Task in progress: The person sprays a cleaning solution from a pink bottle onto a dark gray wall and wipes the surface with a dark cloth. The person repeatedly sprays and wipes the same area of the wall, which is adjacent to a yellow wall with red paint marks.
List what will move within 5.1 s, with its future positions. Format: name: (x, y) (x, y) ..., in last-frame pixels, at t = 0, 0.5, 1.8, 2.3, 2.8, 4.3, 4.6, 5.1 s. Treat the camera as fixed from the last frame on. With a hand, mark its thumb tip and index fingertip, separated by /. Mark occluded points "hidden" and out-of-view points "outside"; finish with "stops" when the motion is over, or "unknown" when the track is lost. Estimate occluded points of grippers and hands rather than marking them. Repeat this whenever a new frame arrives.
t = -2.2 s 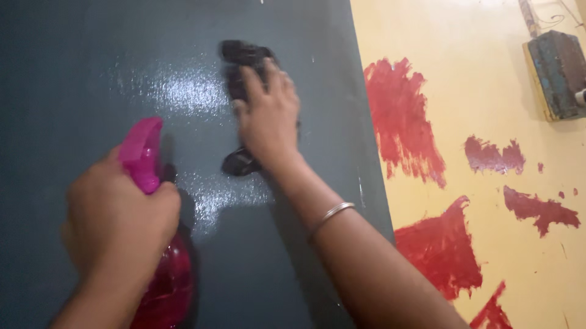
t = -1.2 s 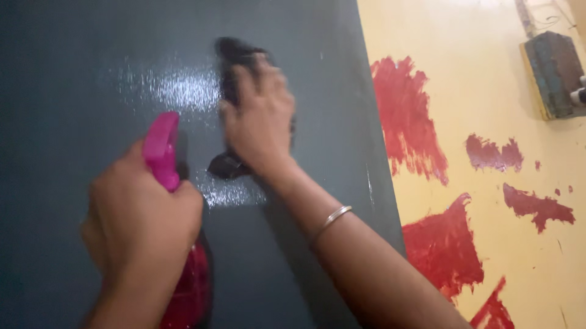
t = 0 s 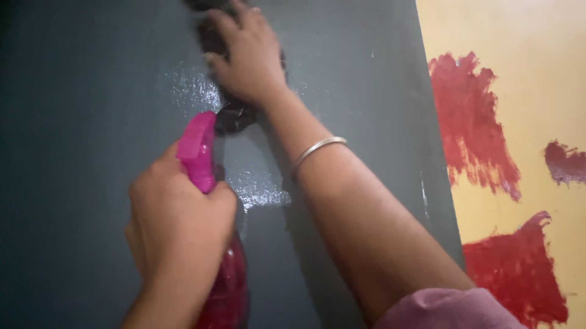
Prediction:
pink spray bottle: (212, 222) (209, 230) (195, 273) (188, 275) (198, 272) (211, 268) (207, 267) (207, 274)
dark cloth: (233, 55) (207, 125) outside (311, 221) (297, 213) (341, 173) (377, 176) (391, 239)
left hand: (219, 183)/(201, 146) (217, 189)/(196, 149) (202, 231)/(187, 197) (195, 230)/(176, 198) (206, 230)/(187, 202) (220, 223)/(215, 192) (218, 223)/(205, 186) (218, 232)/(200, 189)
right hand: (210, 59)/(213, 8) (212, 148)/(179, 117) outside (325, 221)/(289, 222) (295, 237)/(279, 207) (333, 181)/(338, 143) (363, 177)/(382, 142) (380, 234)/(410, 203)

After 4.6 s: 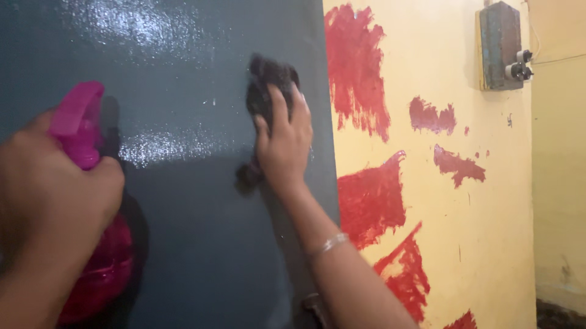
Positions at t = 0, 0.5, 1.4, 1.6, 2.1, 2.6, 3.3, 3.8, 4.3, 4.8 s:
pink spray bottle: (92, 203) (91, 208) (90, 209) (90, 209) (57, 232) (41, 250) (52, 252) (55, 248) (47, 247) (51, 250)
dark cloth: (270, 117) (279, 172) (208, 258) (227, 155) (174, 251) (176, 145) (194, 218) (113, 130) (218, 129) (116, 138)
left hand: (100, 159)/(78, 120) (99, 167)/(70, 122) (96, 168)/(73, 123) (97, 170)/(69, 135) (68, 183)/(32, 143) (50, 201)/(10, 153) (60, 206)/(19, 152) (67, 205)/(23, 159) (54, 207)/(16, 158) (61, 203)/(18, 157)
right hand: (258, 118)/(273, 85) (271, 168)/(295, 141) (227, 272)/(197, 262) (224, 167)/(214, 140) (164, 285)/(143, 256) (172, 157)/(160, 121) (201, 232)/(182, 203) (100, 148)/(78, 107) (207, 135)/(201, 103) (103, 157)/(73, 120)

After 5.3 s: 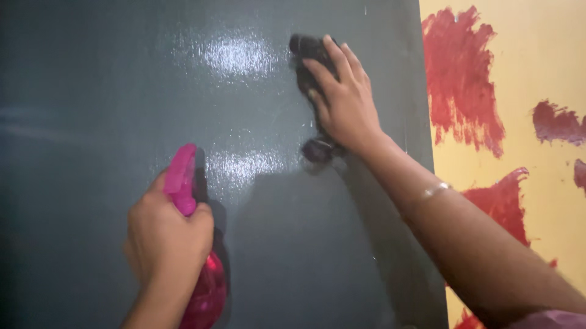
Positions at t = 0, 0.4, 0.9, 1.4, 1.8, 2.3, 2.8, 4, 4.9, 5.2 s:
pink spray bottle: (194, 238) (191, 243) (182, 185) (190, 186) (189, 189) (187, 186) (185, 183) (186, 186) (173, 202) (193, 194)
dark cloth: (320, 93) (259, 191) (325, 94) (285, 217) (266, 169) (329, 24) (201, 69) (186, 38) (263, 226) (296, 102)
left hand: (200, 208)/(177, 168) (196, 208)/(173, 180) (191, 150)/(175, 119) (199, 149)/(183, 112) (198, 151)/(176, 113) (197, 147)/(172, 117) (198, 145)/(168, 120) (195, 146)/(158, 118) (182, 158)/(152, 129) (204, 156)/(175, 121)
right hand: (314, 94)/(309, 61) (252, 210)/(232, 189) (315, 97)/(308, 67) (282, 233)/(261, 216) (250, 181)/(234, 156) (313, 17)/outside (192, 86)/(160, 55) (170, 49)/(137, 6) (265, 239)/(236, 239) (293, 107)/(273, 82)

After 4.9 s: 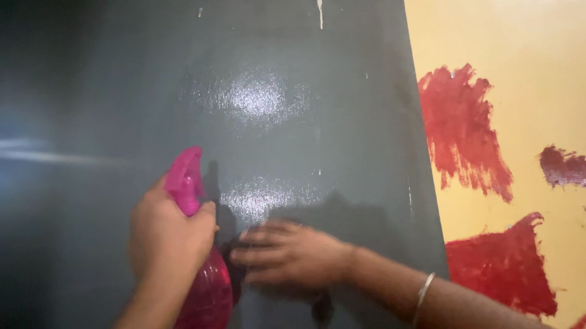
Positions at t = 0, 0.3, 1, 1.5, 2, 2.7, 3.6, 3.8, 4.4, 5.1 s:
pink spray bottle: (197, 242) (214, 235) (230, 231) (229, 231) (222, 230) (231, 231) (233, 231) (233, 231) (232, 226) (231, 213)
dark cloth: (275, 267) (307, 153) (283, 133) (282, 162) (283, 138) (282, 129) (299, 113) (295, 121) (296, 122) (301, 95)
left hand: (208, 204)/(184, 178) (226, 201)/(203, 171) (240, 198)/(223, 185) (240, 197)/(226, 176) (231, 204)/(215, 178) (241, 198)/(231, 175) (240, 201)/(229, 178) (241, 201)/(231, 172) (240, 203)/(226, 177) (240, 192)/(230, 172)
right hand: (277, 279)/(250, 278) (304, 157)/(287, 136) (273, 139)/(263, 113) (272, 171)/(259, 146) (269, 143)/(261, 116) (266, 134)/(260, 108) (286, 114)/(281, 86) (282, 127)/(274, 98) (282, 128)/(274, 100) (284, 98)/(278, 70)

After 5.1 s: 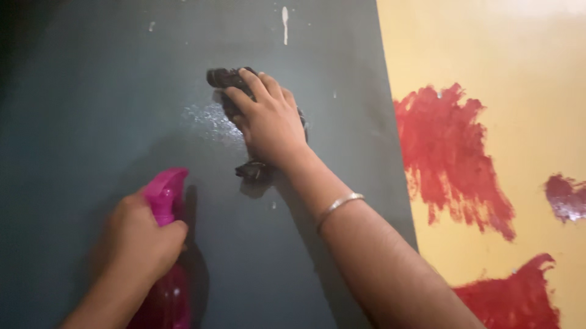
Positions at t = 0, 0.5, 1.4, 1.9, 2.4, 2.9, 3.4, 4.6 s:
pink spray bottle: (163, 254) (168, 265) (175, 254) (182, 252) (175, 243) (173, 243) (158, 215) (168, 223)
dark cloth: (256, 117) (236, 162) (236, 175) (238, 165) (251, 134) (255, 132) (250, 134) (249, 144)
left hand: (175, 229)/(169, 204) (183, 230)/(173, 186) (189, 228)/(180, 195) (192, 224)/(184, 197) (184, 226)/(185, 199) (180, 224)/(183, 219) (187, 182)/(184, 186) (203, 177)/(200, 174)
right hand: (236, 121)/(227, 89) (220, 170)/(207, 136) (220, 176)/(208, 147) (216, 163)/(208, 139) (232, 132)/(226, 103) (236, 132)/(228, 105) (228, 136)/(221, 103) (231, 146)/(218, 122)

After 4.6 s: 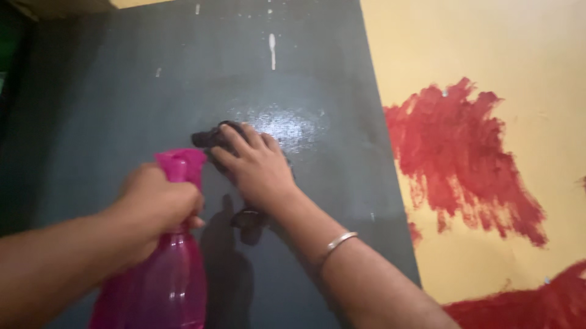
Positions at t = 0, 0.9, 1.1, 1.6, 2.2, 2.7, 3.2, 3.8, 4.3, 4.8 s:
pink spray bottle: (167, 249) (177, 253) (159, 250) (172, 264) (147, 271) (144, 281) (141, 273) (163, 257) (181, 272) (176, 267)
dark cloth: (244, 166) (240, 184) (224, 183) (237, 186) (226, 202) (291, 167) (215, 214) (292, 133) (292, 172) (256, 138)
left hand: (196, 205)/(194, 201) (195, 229)/(193, 231) (179, 222)/(177, 220) (194, 232)/(195, 233) (158, 219)/(166, 217) (154, 240)/(166, 230) (156, 228)/(162, 223) (174, 220)/(177, 214) (190, 232)/(197, 218) (189, 228)/(185, 218)
right hand: (226, 171)/(213, 150) (225, 185)/(205, 165) (217, 190)/(195, 171) (223, 193)/(206, 168) (211, 210)/(197, 184) (279, 171)/(271, 142) (202, 227)/(185, 205) (277, 130)/(278, 98) (282, 174)/(272, 147) (241, 135)/(237, 107)

